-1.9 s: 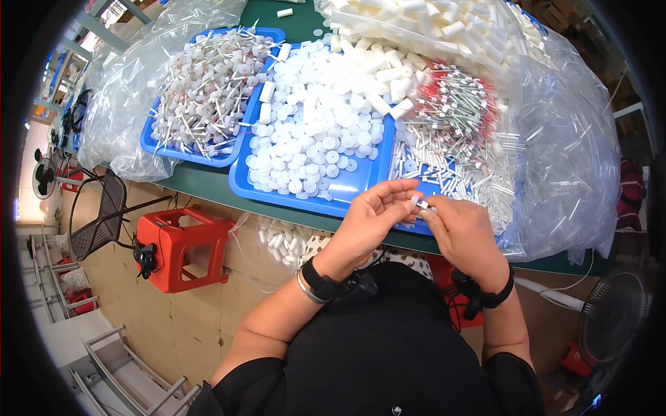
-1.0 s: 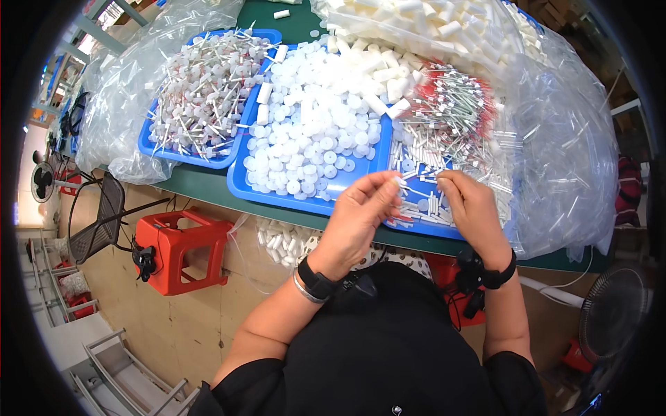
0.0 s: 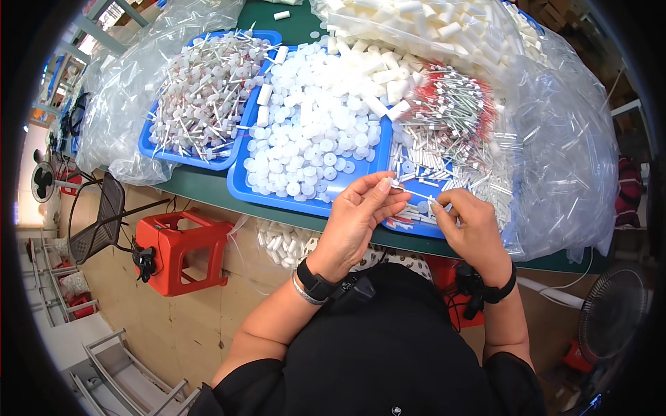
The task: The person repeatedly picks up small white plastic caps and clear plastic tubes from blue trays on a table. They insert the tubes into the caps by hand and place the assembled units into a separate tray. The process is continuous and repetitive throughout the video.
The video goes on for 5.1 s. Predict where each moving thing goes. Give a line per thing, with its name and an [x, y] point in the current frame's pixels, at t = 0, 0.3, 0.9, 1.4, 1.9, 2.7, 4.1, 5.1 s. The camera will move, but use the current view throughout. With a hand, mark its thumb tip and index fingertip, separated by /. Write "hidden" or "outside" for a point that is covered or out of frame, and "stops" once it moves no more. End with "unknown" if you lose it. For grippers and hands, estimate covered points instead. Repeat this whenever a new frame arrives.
white plastic cap: [392, 182] [409, 193] hidden hidden hidden hidden hidden hidden
thin tube with white tip: [414, 192] [420, 199] [240, 129] hidden hidden hidden hidden hidden
thin tube with white tip: hidden hidden hidden hidden [436, 180] [452, 186] [440, 191] [417, 206]
left hand: [384, 181]/[394, 176] [401, 196]/[410, 185] [204, 101]/[217, 94] [353, 191]/[358, 178] [342, 174]/[344, 160] [399, 199]/[416, 199] [397, 197]/[411, 192] [402, 206]/[413, 200]
right hand: [437, 208]/[443, 205] [429, 207]/[429, 212] [444, 191]/[443, 178] [438, 182]/[439, 176] [441, 185]/[446, 179] [437, 195]/[438, 192] [434, 192]/[439, 195] [422, 209]/[417, 219]

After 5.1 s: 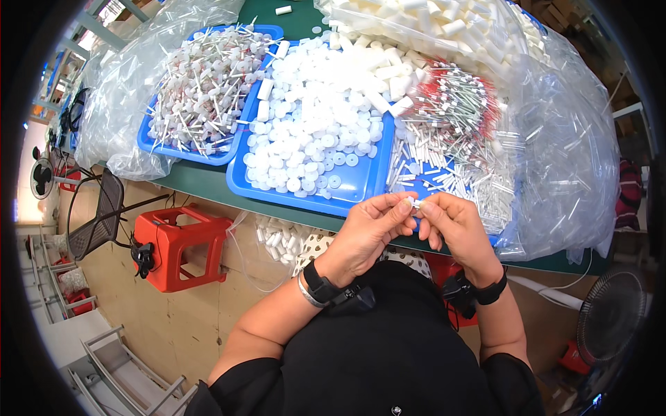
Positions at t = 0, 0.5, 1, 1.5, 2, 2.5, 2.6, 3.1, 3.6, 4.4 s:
white plastic cap: [410, 200] [397, 186] [400, 191] [393, 181] [411, 195] hidden hidden hidden hidden hidden
white plastic cap: hidden hidden hidden hidden hidden hidden hidden hidden [378, 183] [390, 192]
thin tube with white tip: hidden hidden hidden hidden hidden hidden hidden hidden [432, 191] [415, 200]
left hand: [404, 203]/[414, 197] [388, 186]/[401, 186] [388, 185]/[401, 186] [380, 178]/[392, 176] [403, 196]/[413, 188] [190, 84]/[204, 76] [219, 92]/[229, 82] [336, 190]/[341, 182] [372, 176]/[383, 175] [378, 185]/[396, 186]
right hand: [424, 207]/[419, 217] [448, 184]/[444, 178] [449, 188]/[450, 187] [437, 205]/[439, 200] [426, 204]/[420, 208] [445, 192]/[442, 176] [453, 188]/[451, 175] [444, 196]/[445, 195] [440, 201]/[443, 196] [430, 210]/[428, 201]

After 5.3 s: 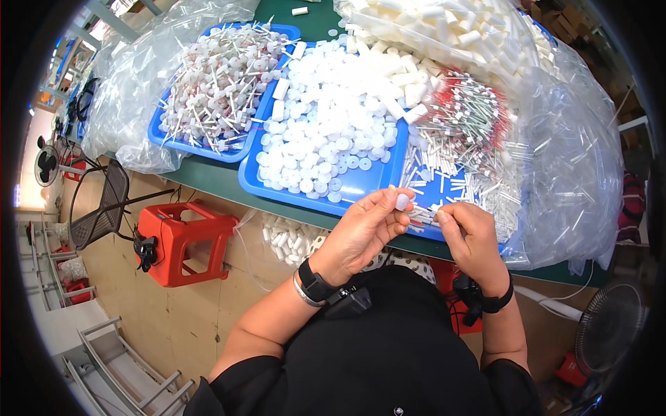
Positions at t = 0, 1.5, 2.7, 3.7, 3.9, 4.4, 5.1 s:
thin tube with white tip: [432, 213] [423, 220] [426, 216] [423, 214] [423, 211] [422, 207] [415, 199]
left hand: [389, 188]/[411, 195] [387, 185]/[405, 194] [404, 197]/[414, 196] [399, 193]/[412, 196] [399, 192]/[412, 195] [395, 188]/[407, 190] [389, 183]/[401, 184]
right hand: [441, 217]/[444, 221] [431, 228]/[439, 228] [434, 224]/[440, 223] [464, 200]/[462, 198] [461, 202]/[463, 202] [463, 204]/[462, 203] [450, 200]/[451, 196]

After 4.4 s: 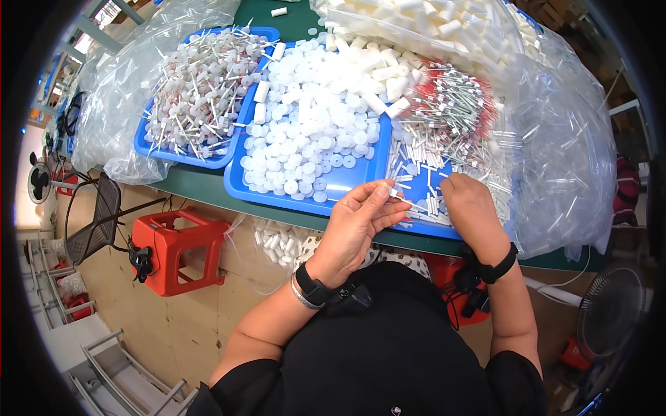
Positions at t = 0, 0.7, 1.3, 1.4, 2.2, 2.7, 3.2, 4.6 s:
white plastic cap: [392, 190] [385, 186] [380, 183] [376, 181] [396, 192] hidden hidden hidden
thin tube with white tip: [409, 202] [401, 194] [401, 191] [396, 188] [407, 197] hidden hidden hidden
left hand: [380, 184]/[393, 186] [374, 180]/[387, 180] [368, 177]/[380, 177] [363, 176]/[376, 176] [389, 192]/[397, 182] [253, 117]/[266, 107] [332, 183]/[335, 158] [340, 182]/[342, 167]
right hand: [452, 196]/[451, 195] [438, 193]/[439, 189] [420, 199]/[421, 196] [420, 196]/[423, 194] [415, 203]/[414, 197] [431, 199]/[430, 179] [478, 179]/[477, 166] [456, 182]/[452, 175]

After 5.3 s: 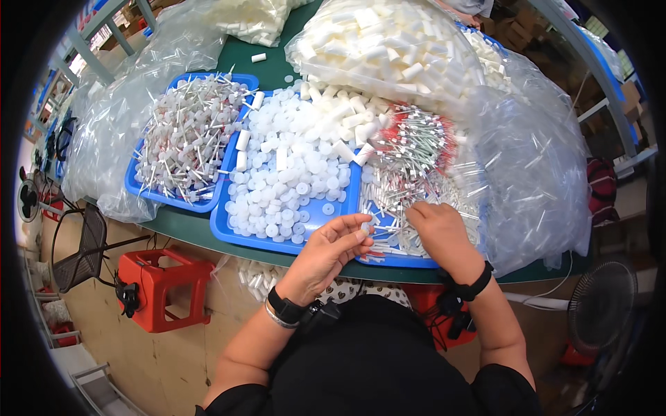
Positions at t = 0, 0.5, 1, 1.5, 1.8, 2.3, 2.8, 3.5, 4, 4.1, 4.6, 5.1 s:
white plastic cap: [366, 228] [368, 230] [382, 235] [381, 234] [381, 237] [383, 241] [381, 240] [356, 222] [354, 220] [353, 220] [367, 226] hidden
thin tube with white tip: hidden [426, 213] [428, 222] [421, 224] [421, 224] [391, 242] [387, 241] [374, 230] [375, 228] [375, 228] [378, 232] hidden
left hand: [361, 232]/[367, 219] [360, 228]/[372, 220] [371, 231]/[385, 224] [370, 232]/[385, 224] [371, 235]/[383, 224] [371, 240]/[381, 232] [372, 239]/[385, 235] [345, 221]/[356, 213] [340, 218]/[352, 209] [340, 218]/[352, 210] [356, 229]/[364, 218] [259, 172]/[267, 161]
right hand: [421, 223]/[419, 221] [430, 215]/[433, 212] [435, 218]/[428, 213] [428, 222]/[422, 216] [427, 223]/[422, 217] [400, 248]/[400, 241] [393, 248]/[391, 237] [390, 244]/[393, 244] [397, 240]/[400, 235] [398, 240]/[400, 235] [389, 238]/[392, 234] [387, 234]/[384, 218]

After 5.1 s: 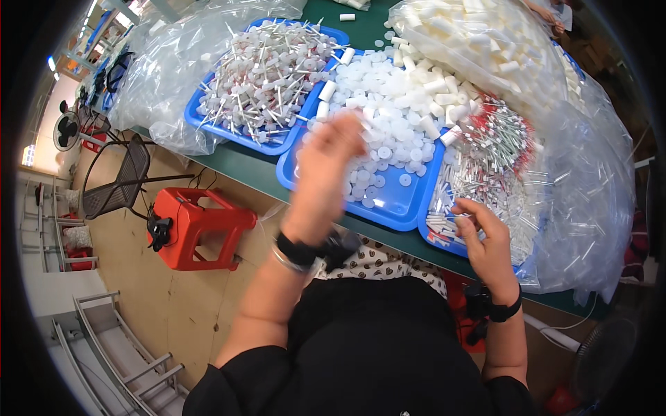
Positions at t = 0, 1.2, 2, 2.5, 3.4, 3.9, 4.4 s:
white plastic cap: hidden hidden [435, 203] [437, 208] [428, 198] [425, 197] [416, 189]
thin tube with white tip: hidden [489, 215] [458, 221] [459, 223] [440, 208] [442, 212] [437, 205]
left hand: [352, 123]/[358, 115] [400, 190]/[405, 178] [424, 198]/[438, 202] [428, 203]/[439, 205] [418, 199]/[427, 199] [416, 193]/[424, 193] [408, 186]/[416, 187]
right hand: [459, 219]/[459, 203] [489, 218]/[497, 213] [466, 230]/[472, 228] [468, 229]/[474, 227] [464, 223]/[464, 215] [448, 229]/[452, 228] [463, 226]/[466, 220]

